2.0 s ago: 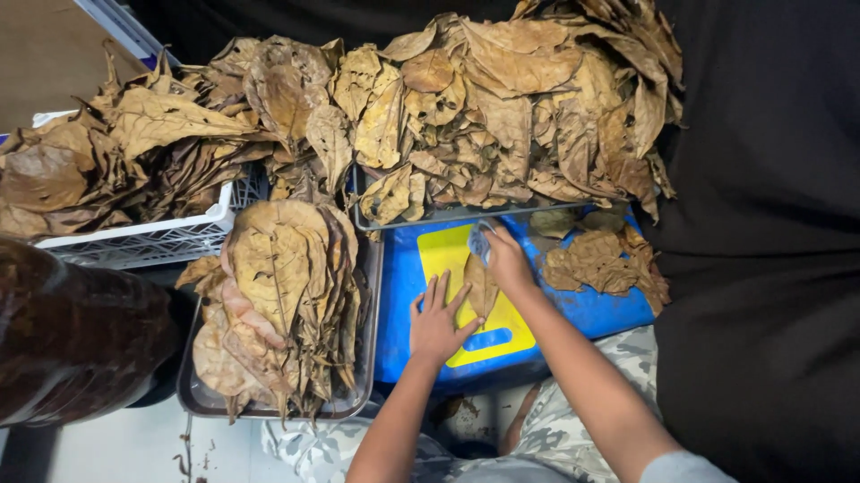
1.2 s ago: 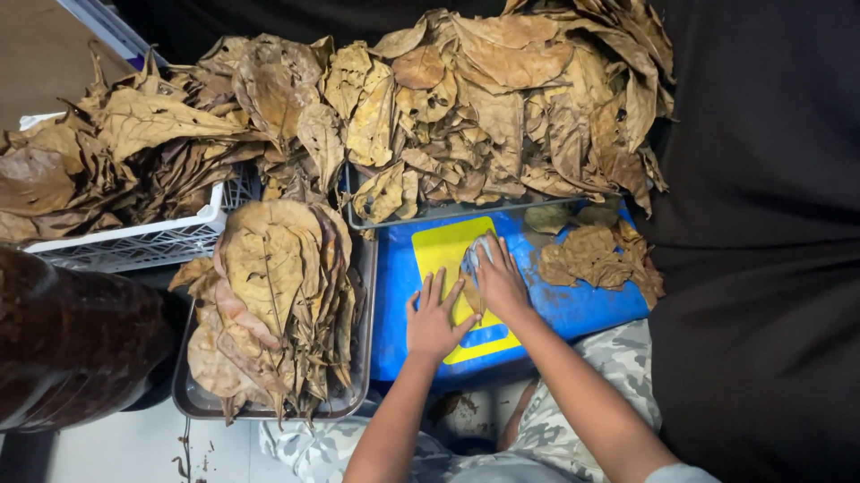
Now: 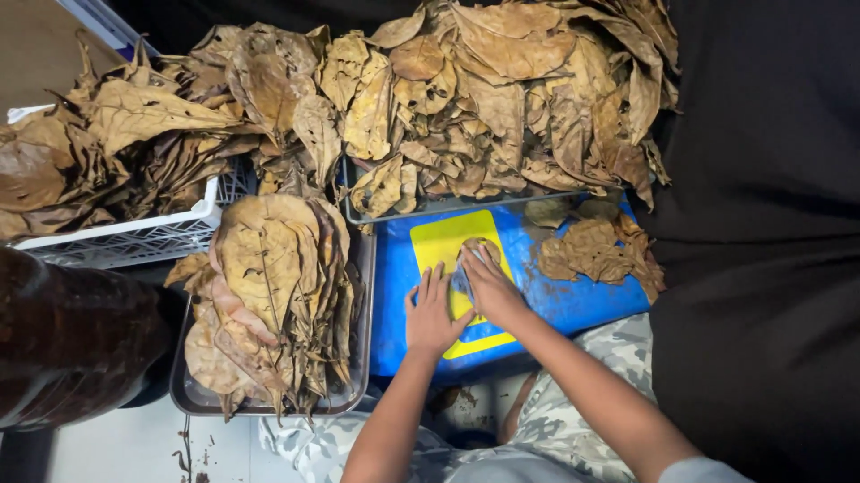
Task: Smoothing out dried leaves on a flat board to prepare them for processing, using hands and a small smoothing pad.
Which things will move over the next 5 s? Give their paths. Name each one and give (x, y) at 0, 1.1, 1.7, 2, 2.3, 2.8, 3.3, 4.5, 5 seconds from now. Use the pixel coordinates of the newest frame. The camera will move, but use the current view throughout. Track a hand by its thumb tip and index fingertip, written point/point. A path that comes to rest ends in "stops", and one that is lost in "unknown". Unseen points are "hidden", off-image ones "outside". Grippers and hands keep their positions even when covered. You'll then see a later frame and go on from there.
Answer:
blue-grey cloth smoothing pad: (469, 270) (470, 287) (488, 220) (499, 223) (499, 223) (494, 218) (474, 298) (482, 236) (461, 301)
small brown oval leaf: (478, 267) (478, 267) (478, 274) (476, 278) (463, 263) (459, 268) (463, 266) (464, 277) (464, 269)
left hand: (475, 310)/(453, 279) (474, 310)/(456, 272) (477, 308)/(455, 272) (484, 302)/(456, 271) (457, 299)/(452, 264) (473, 304)/(467, 273) (459, 311)/(465, 274) (475, 317)/(445, 266) (454, 313)/(444, 262)
right hand: (473, 283)/(463, 259) (474, 296)/(468, 276) (483, 243)/(476, 232) (476, 269)/(458, 260) (472, 251)/(455, 250) (503, 234)/(493, 224) (484, 313)/(472, 302) (492, 251)/(484, 229) (467, 329)/(462, 303)

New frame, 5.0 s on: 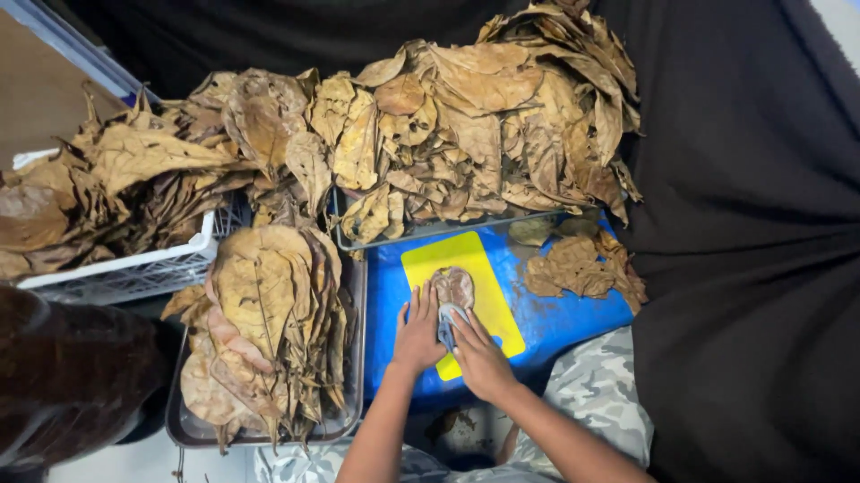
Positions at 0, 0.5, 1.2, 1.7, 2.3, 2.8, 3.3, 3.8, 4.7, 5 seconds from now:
blue-grey cloth smoothing pad: (450, 325) (444, 295) (470, 275) (452, 321) (449, 282) (459, 331) (438, 281) (466, 292) (438, 270) (461, 291)
small brown oval leaf: (453, 294) (447, 294) (454, 300) (452, 296) (452, 309) (452, 301) (442, 310) (447, 303) stops
left hand: (445, 338)/(432, 287) (460, 339)/(432, 290) (466, 338)/(431, 292) (454, 343)/(431, 291) (463, 340)/(430, 292) (454, 343)/(432, 291) (463, 343)/(428, 293) stops
right hand: (458, 353)/(452, 327) (457, 320)/(445, 293) (487, 287)/(478, 272) (466, 343)/(456, 318) (465, 292)/(450, 273) (471, 347)/(458, 326) (445, 304)/(436, 274) (484, 304)/(468, 284) (448, 284)/(437, 264) (475, 293)/(472, 297)

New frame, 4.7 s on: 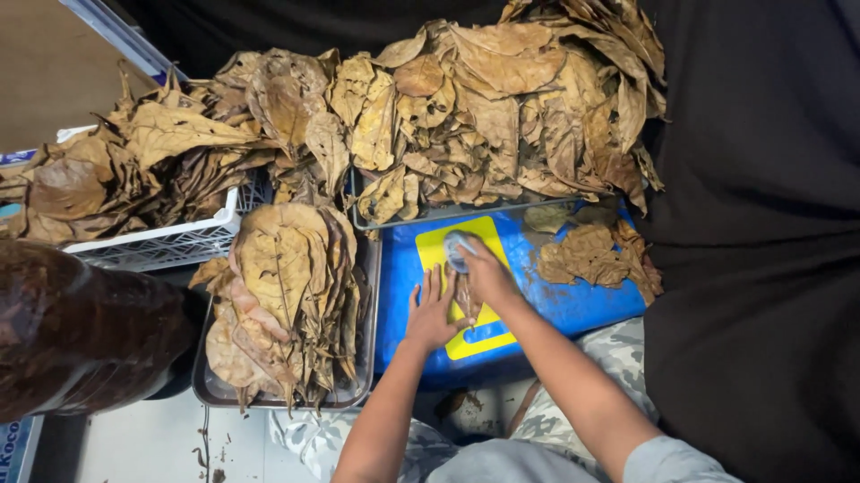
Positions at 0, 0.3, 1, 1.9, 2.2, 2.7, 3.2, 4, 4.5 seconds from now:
blue-grey cloth smoothing pad: (457, 251) (479, 272) (476, 241) (491, 244) stops
small brown oval leaf: (465, 288) (467, 287) (471, 287) (418, 238) (300, 250) (300, 282) stops
large tan torn leaf: (507, 64) (507, 64) (507, 64) (507, 64) (507, 64) (507, 64) (512, 60) (478, 138) (477, 307)
left hand: (477, 322)/(451, 272) (478, 321)/(452, 273) (471, 319)/(454, 274) (464, 310)/(453, 278) (474, 307)/(450, 270) (471, 307)/(452, 272) (473, 305)/(450, 270) (469, 310)/(452, 276) (449, 317)/(444, 274)
right hand: (466, 265)/(457, 245) (494, 275)/(490, 279) (495, 263)/(482, 234) (425, 276)/(408, 263) (299, 296)/(286, 284) (425, 168)/(414, 141) (504, 97)/(531, 67) (528, 164)/(500, 156) (528, 301)/(487, 291)

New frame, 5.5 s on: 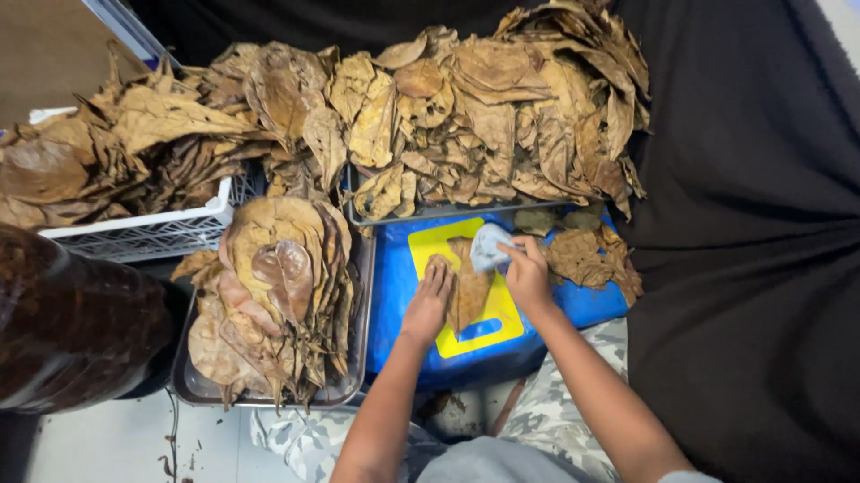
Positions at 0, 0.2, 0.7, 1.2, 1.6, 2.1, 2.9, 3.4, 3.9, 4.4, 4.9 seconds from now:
blue-grey cloth smoothing pad: (489, 248) (493, 295) (483, 284) (470, 236) (468, 271) (454, 309) (472, 294) (452, 290) (445, 242) (468, 313) (432, 257)
left hand: (439, 300)/(451, 270) (436, 309)/(443, 266) (465, 314)/(448, 279) (462, 317)/(449, 277) (461, 327)/(446, 279) (446, 327)/(430, 271) (470, 333)/(449, 282) (464, 339)/(433, 274) (473, 342)/(440, 273) (457, 337)/(437, 273) (476, 339)/(432, 273)
right hand: (516, 256)/(495, 245) (523, 289)/(499, 285) (472, 313)/(467, 289) (469, 254)/(464, 239) (477, 287)/(470, 264) (467, 309)/(446, 282) (490, 288)/(469, 278) (448, 326)/(443, 288) (444, 253)/(436, 235) (473, 332)/(461, 317) (436, 277)/(420, 260)

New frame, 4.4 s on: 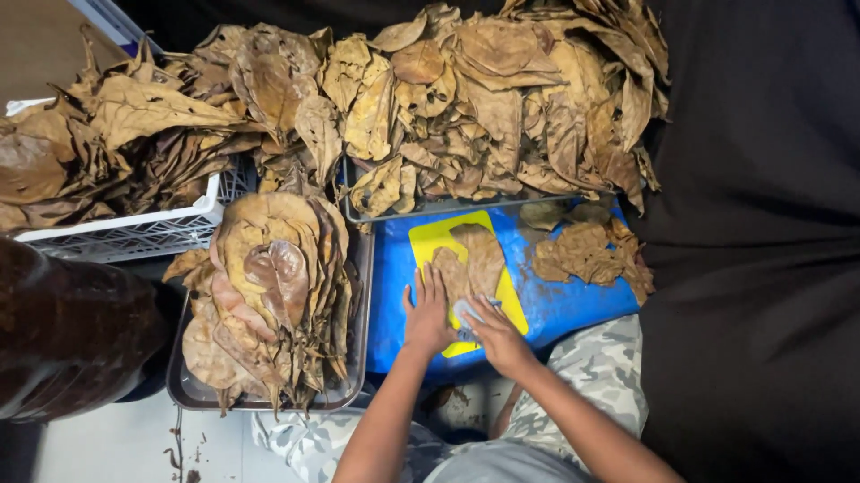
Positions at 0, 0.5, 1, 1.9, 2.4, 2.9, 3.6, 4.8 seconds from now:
blue-grey cloth smoothing pad: (469, 313) (431, 254) (471, 267) (466, 228) (473, 300) (463, 264) (463, 292) (472, 264)
left hand: (456, 334)/(436, 269) (477, 337)/(430, 269) (475, 333)/(449, 269) stops
right hand: (474, 330)/(461, 315) (435, 273)/(418, 255) (494, 264)/(468, 243) (463, 246)/(456, 225) (492, 292)/(478, 279) (465, 278)/(463, 253) (475, 291)/(466, 285) (482, 267)/(467, 256)

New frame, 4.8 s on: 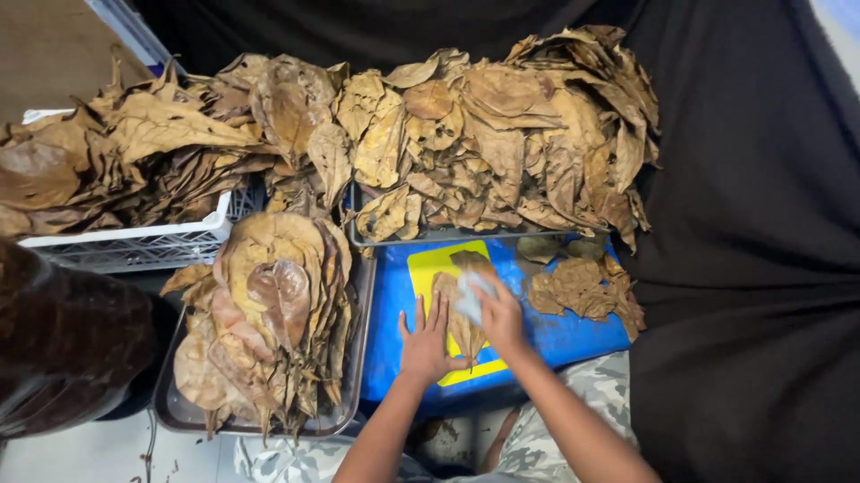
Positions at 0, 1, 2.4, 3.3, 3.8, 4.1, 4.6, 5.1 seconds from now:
blue-grey cloth smoothing pad: (473, 295) (487, 250) (471, 295) (477, 254) (525, 266) (525, 266) (504, 263) (483, 261)
large tan torn leaf: (462, 303) (467, 302) (455, 293) (477, 297) (479, 300) (477, 303) (460, 274) (467, 296)
left hand: (474, 362)/(445, 300) (476, 355)/(439, 292) (475, 351)/(434, 293) (466, 347)/(430, 293) (482, 334)/(454, 301) (476, 334)/(457, 307) (447, 323)/(458, 287) (487, 366)/(491, 333)
right hand: (482, 298)/(468, 287) (476, 286)/(472, 265) (484, 295)/(468, 283) (486, 267)/(485, 259) (486, 286)/(465, 269) (479, 299)/(462, 291) (465, 279)/(461, 282) (499, 288)/(488, 248)

